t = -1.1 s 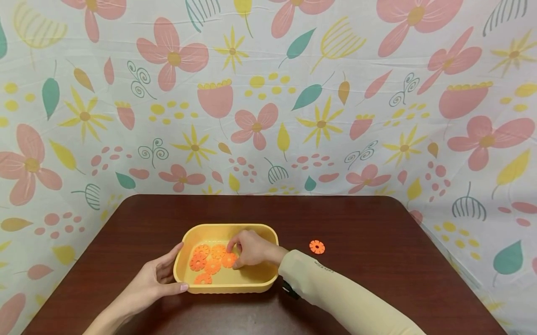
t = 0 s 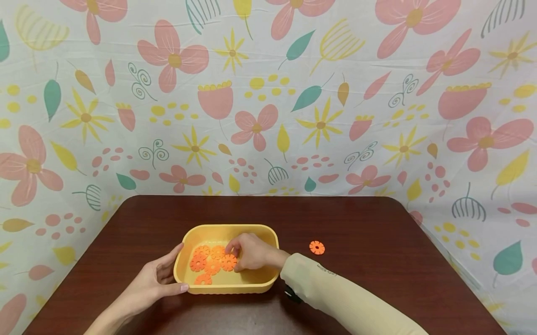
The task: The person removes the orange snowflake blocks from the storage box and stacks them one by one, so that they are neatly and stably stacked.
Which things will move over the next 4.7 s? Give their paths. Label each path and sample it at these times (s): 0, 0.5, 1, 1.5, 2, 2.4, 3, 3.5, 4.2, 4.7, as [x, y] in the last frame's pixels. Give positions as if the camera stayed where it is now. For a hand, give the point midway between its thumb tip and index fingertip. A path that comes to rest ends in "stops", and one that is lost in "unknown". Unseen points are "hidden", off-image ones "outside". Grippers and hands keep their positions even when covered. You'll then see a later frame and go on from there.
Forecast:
orange snowflake block: [229, 262] [229, 263] [228, 263] [234, 258] [241, 255] [248, 249] [268, 244] [291, 241] [316, 245] [319, 247]
right hand: [239, 264] [239, 265] [240, 264] [245, 260] [251, 256] [258, 251] [278, 245] [301, 244] [327, 245] [330, 247]

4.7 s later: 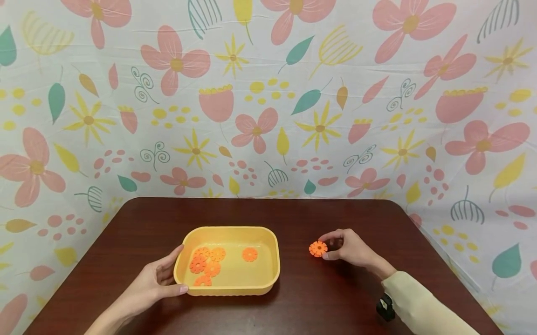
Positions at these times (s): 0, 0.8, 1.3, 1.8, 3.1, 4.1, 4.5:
right hand: [330, 249] [327, 250] [327, 251] [327, 251] [308, 247] [274, 250] [263, 252]

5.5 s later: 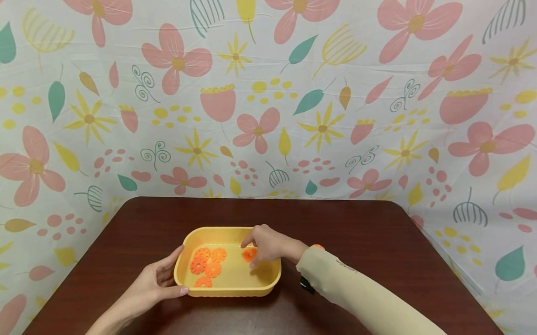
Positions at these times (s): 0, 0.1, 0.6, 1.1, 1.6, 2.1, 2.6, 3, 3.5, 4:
orange snowflake block: [250, 254] [250, 254] [249, 255] [238, 264] [237, 265] [237, 265] [237, 266] [235, 269] [235, 265] [241, 259]
right hand: [254, 258] [254, 258] [259, 258] [245, 267] [247, 267] [247, 266] [248, 268] [245, 270] [245, 266] [250, 261]

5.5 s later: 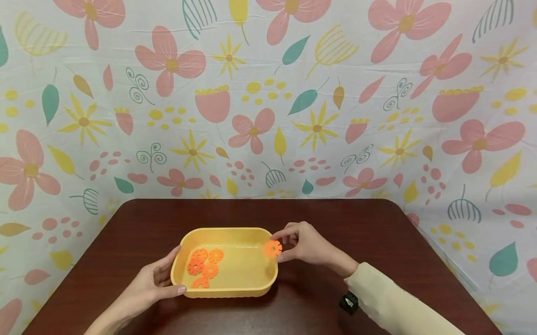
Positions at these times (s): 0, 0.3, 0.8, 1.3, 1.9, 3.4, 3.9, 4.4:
orange snowflake block: [273, 248] [285, 248] [307, 247] [316, 247] stops
right hand: [281, 250] [294, 249] [317, 248] [326, 247] [324, 249] [324, 250] [325, 250] [319, 246]

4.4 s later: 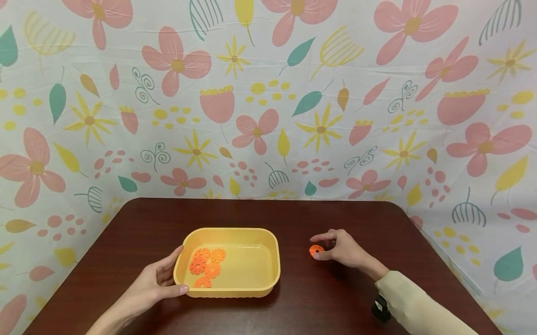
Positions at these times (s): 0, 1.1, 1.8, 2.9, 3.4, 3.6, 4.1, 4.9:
orange snowflake block: [203, 283] [203, 283] [203, 283] [203, 283] [203, 283] [203, 283] [205, 280] [216, 274]
right hand: [321, 248] [263, 252] [235, 267] [216, 281] [213, 283] [212, 283] [215, 283] [227, 276]

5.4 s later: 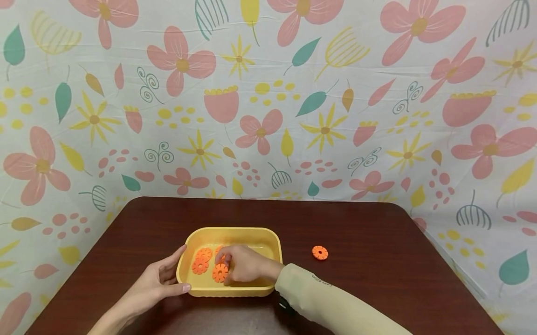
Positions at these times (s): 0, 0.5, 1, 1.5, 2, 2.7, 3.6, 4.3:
orange snowflake block: [220, 273] [221, 271] [222, 269] [225, 266] [232, 264] [253, 256] [298, 246] [322, 248]
right hand: [230, 277] [230, 275] [231, 272] [234, 269] [241, 266] [261, 256] [307, 246] [331, 248]

